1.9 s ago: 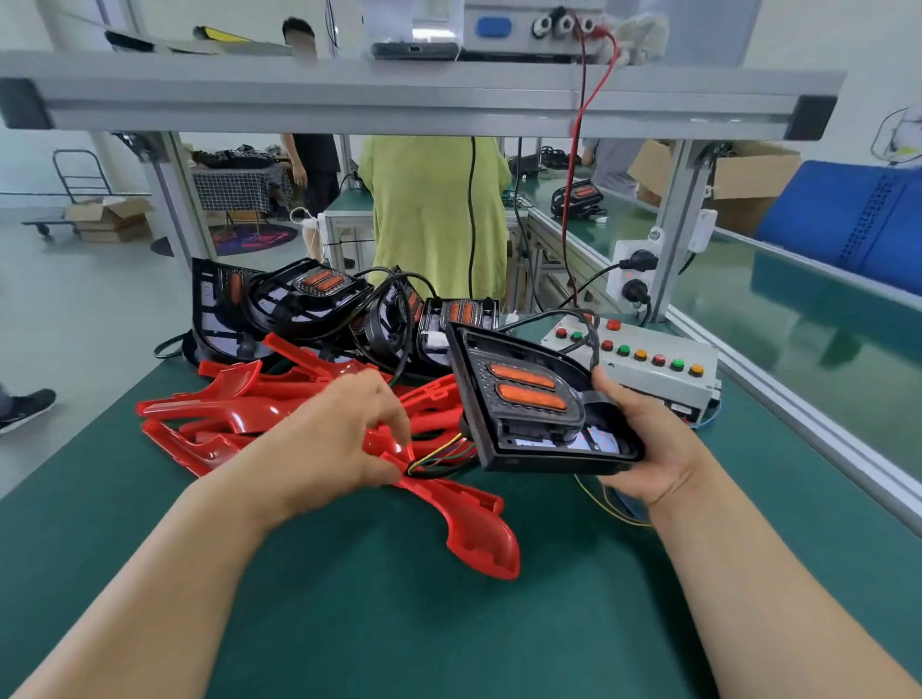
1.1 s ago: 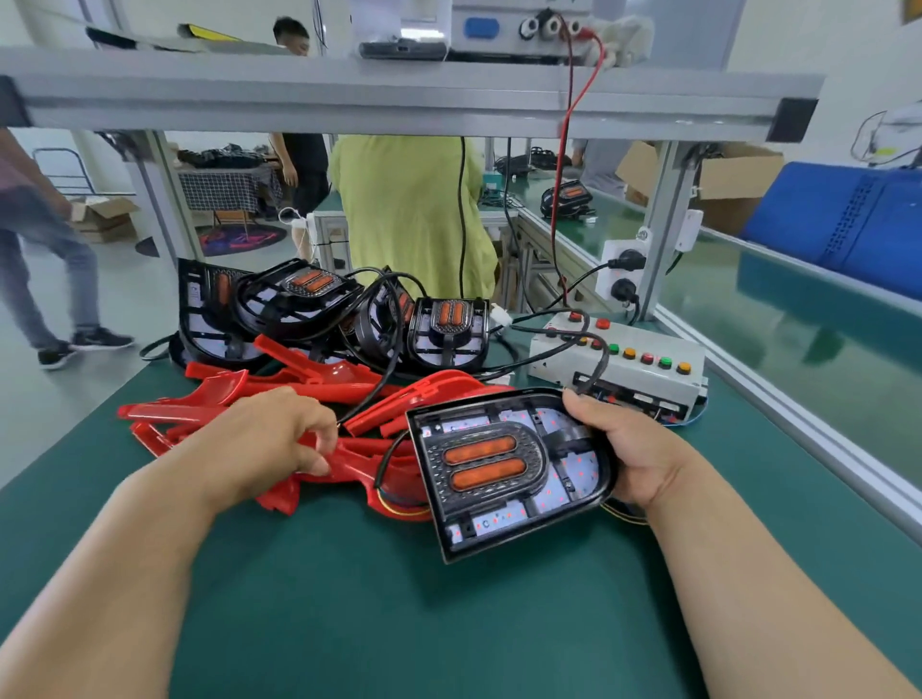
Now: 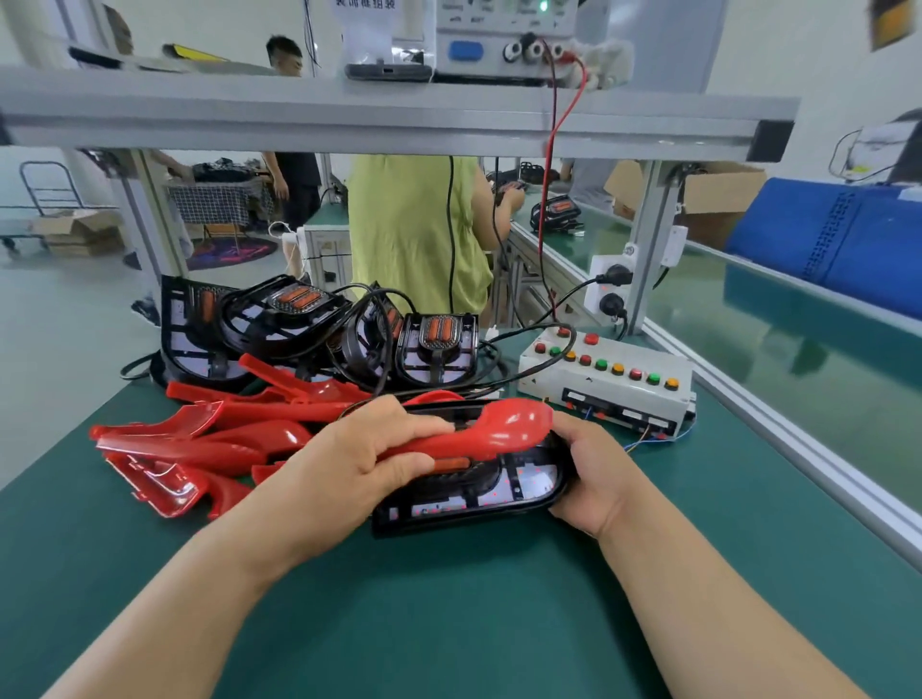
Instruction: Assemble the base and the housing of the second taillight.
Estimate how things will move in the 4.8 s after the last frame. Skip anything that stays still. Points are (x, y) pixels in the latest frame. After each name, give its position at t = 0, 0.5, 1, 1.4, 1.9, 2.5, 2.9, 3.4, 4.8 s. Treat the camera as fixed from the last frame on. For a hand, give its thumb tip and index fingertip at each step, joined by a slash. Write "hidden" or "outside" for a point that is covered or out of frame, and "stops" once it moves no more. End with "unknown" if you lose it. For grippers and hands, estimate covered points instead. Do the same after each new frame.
black taillight base with orange reflectors: (473, 478) (462, 451) (466, 452) (467, 453) (467, 453) (471, 452) (476, 457) stops
curved red plastic housing piece: (473, 435) (477, 481) (496, 491) (489, 486) (493, 483) (492, 487) (498, 494) (496, 492) (506, 496)
left hand: (429, 455)/(460, 429) (449, 492)/(475, 460) (477, 512)/(480, 493) (471, 502)/(466, 491) (472, 499)/(487, 464) (478, 498)/(494, 462) (486, 511)/(501, 468) (476, 507)/(497, 475) (491, 512)/(510, 486)
right hand: (523, 409)/(488, 421) (530, 412)/(494, 422) (527, 410)/(492, 421) (529, 409)/(494, 421) (530, 409)/(494, 424) (530, 409)/(497, 428) (531, 408)/(499, 427) (534, 408)/(499, 424) (515, 466)/(489, 427)

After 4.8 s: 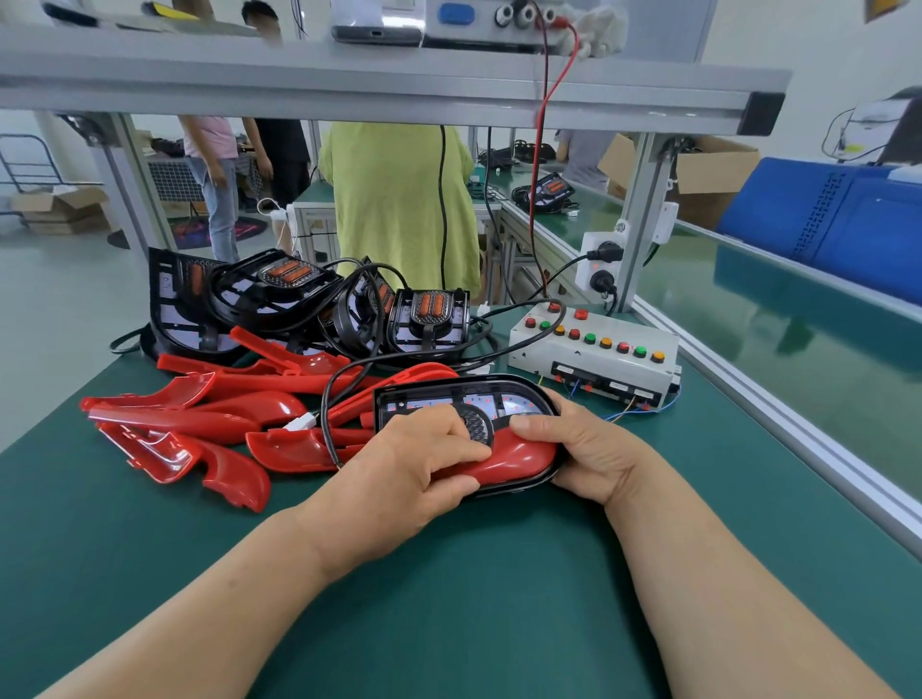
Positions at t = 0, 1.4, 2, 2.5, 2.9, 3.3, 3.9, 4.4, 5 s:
black taillight base with orange reflectors: (468, 428) (466, 430) (464, 431) (465, 434) (477, 442) (472, 444) (471, 453) stops
curved red plastic housing piece: (494, 461) (479, 463) (478, 465) (478, 469) (494, 478) (490, 479) (488, 486) stops
curved red plastic housing piece: (287, 359) (287, 359) (287, 359) (287, 359) (287, 359) (287, 359) (287, 359) (294, 363) (383, 338)
left hand: (479, 475)/(498, 451) (410, 462)/(427, 471) (413, 471)/(416, 483) (418, 471)/(423, 483) (428, 479)/(428, 494) (387, 450)/(369, 486) (272, 343)/(284, 344) (268, 362)/(267, 345) (378, 358)/(353, 352)
right hand: (504, 432)/(479, 398) (505, 429)/(482, 393) (503, 430)/(482, 393) (504, 439)/(479, 395) (522, 386)/(494, 401) (515, 393)/(490, 403) stops

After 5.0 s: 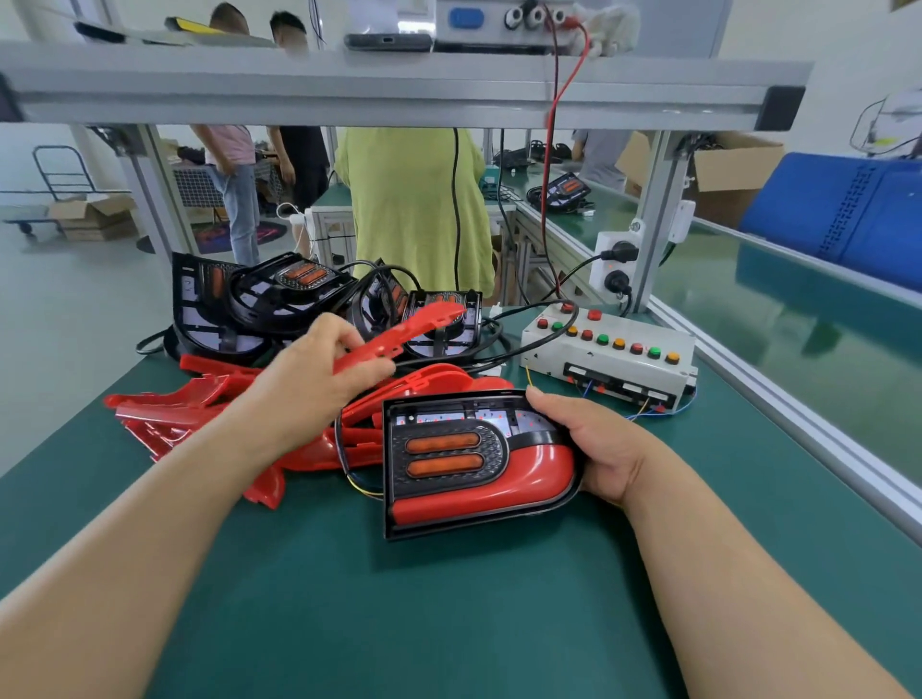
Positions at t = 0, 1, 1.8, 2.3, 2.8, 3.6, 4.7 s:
curved red plastic housing piece: (392, 339) (473, 396) (469, 394) (476, 400) (478, 401) (474, 401) (473, 406)
left hand: (389, 358)/(364, 353) (432, 405)/(445, 386) (412, 400)/(424, 385) (423, 405)/(439, 390) (421, 404)/(436, 384) (415, 403)/(430, 384) (422, 408)/(437, 388)
right hand: (518, 393)/(492, 413) (529, 373)/(494, 404) (538, 382)/(497, 407) (535, 383)/(505, 404) (534, 383)/(508, 406) (535, 385)/(505, 409) (526, 377)/(489, 406)

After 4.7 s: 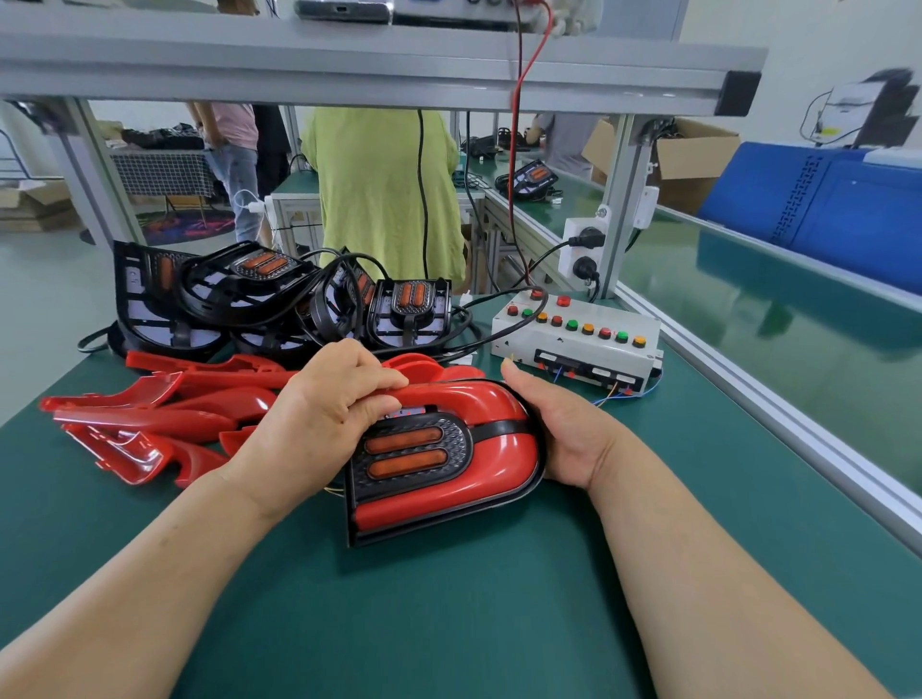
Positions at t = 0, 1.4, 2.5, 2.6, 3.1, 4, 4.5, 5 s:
right hand: (497, 364)/(461, 395) (477, 395)/(456, 403) (479, 392)/(456, 399) (497, 360)/(461, 395) (499, 364)/(476, 397) (501, 362)/(474, 396) (498, 361)/(472, 398) (471, 399)/(455, 407)

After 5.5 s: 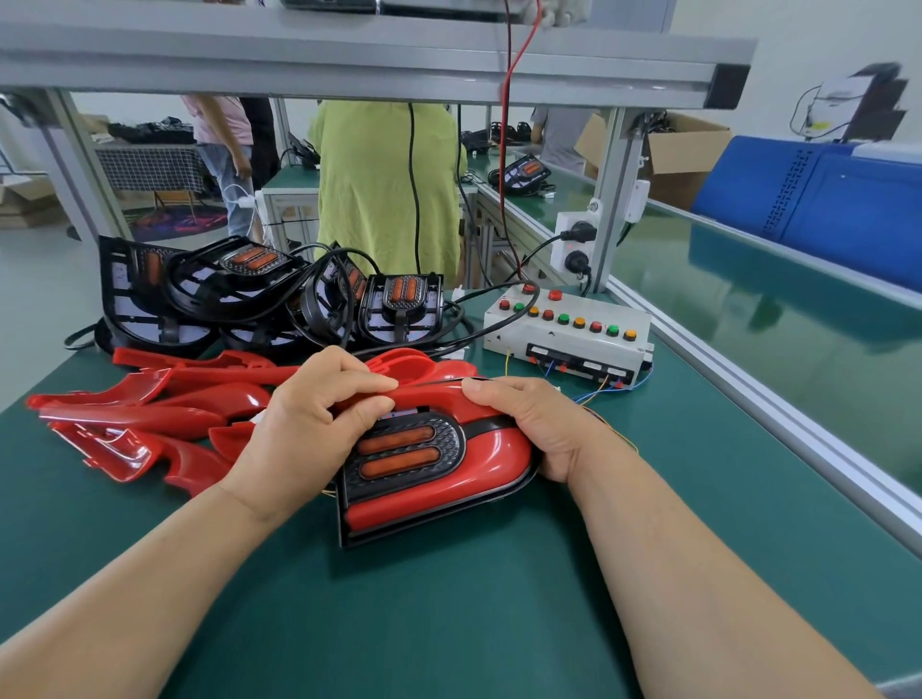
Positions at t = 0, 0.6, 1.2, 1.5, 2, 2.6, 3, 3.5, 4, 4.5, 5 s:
left hand: (384, 400)/(399, 386) (386, 401)/(397, 394) (356, 370)/(383, 404) (367, 378)/(403, 394) (376, 396)/(399, 400) (374, 383)/(378, 378) (397, 406)/(407, 378) (381, 401)/(414, 369) (390, 397)/(421, 372) (388, 398)/(421, 373) (382, 398)/(415, 373)
right hand: (461, 395)/(449, 404) (456, 393)/(447, 401) (459, 389)/(451, 391) (460, 390)/(447, 390) (457, 393)/(449, 392) (461, 379)/(447, 392) (460, 373)/(450, 394) (485, 360)/(466, 385) (486, 358)/(464, 384) (479, 358)/(450, 378) (476, 377)/(451, 388)

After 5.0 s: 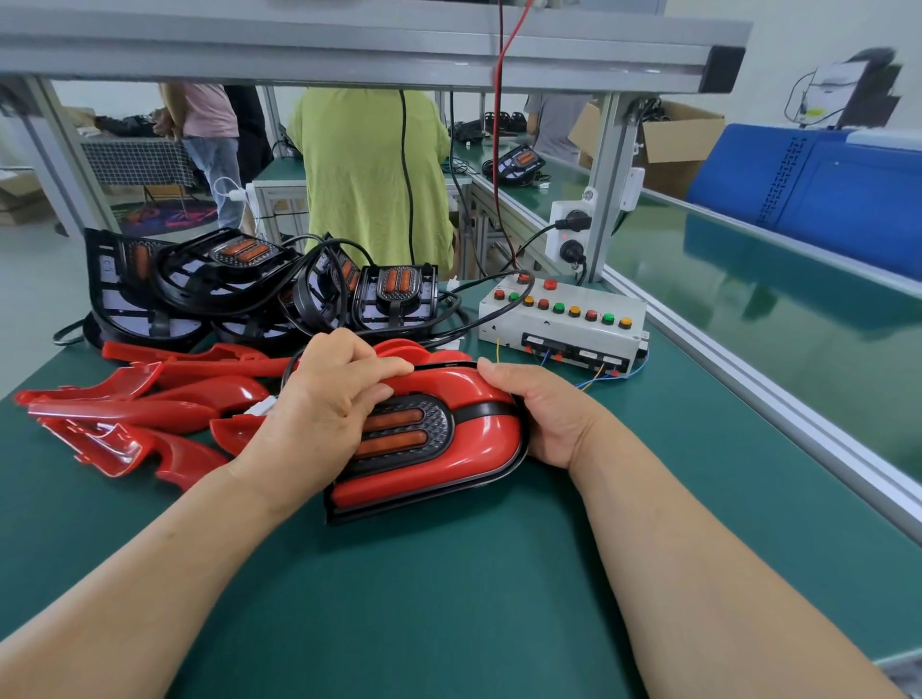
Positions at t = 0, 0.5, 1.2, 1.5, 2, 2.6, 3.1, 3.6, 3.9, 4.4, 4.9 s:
left hand: (377, 389)/(410, 363) (380, 392)/(410, 365) (360, 368)/(368, 404) (361, 375)/(370, 395) (362, 375)/(365, 389) (355, 359)/(372, 378) (350, 374)/(376, 390) (359, 367)/(395, 387) (361, 373)/(393, 383) (358, 366)/(388, 380) (350, 360)/(392, 379)
right hand: (471, 366)/(447, 378) (460, 379)/(450, 389) (459, 378)/(446, 383) (459, 379)/(444, 378) (461, 382)/(442, 374) (465, 366)/(437, 380) (461, 393)/(442, 377) (452, 394)/(438, 375) (453, 388)/(442, 375) (467, 334)/(442, 373) (509, 323)/(446, 367)

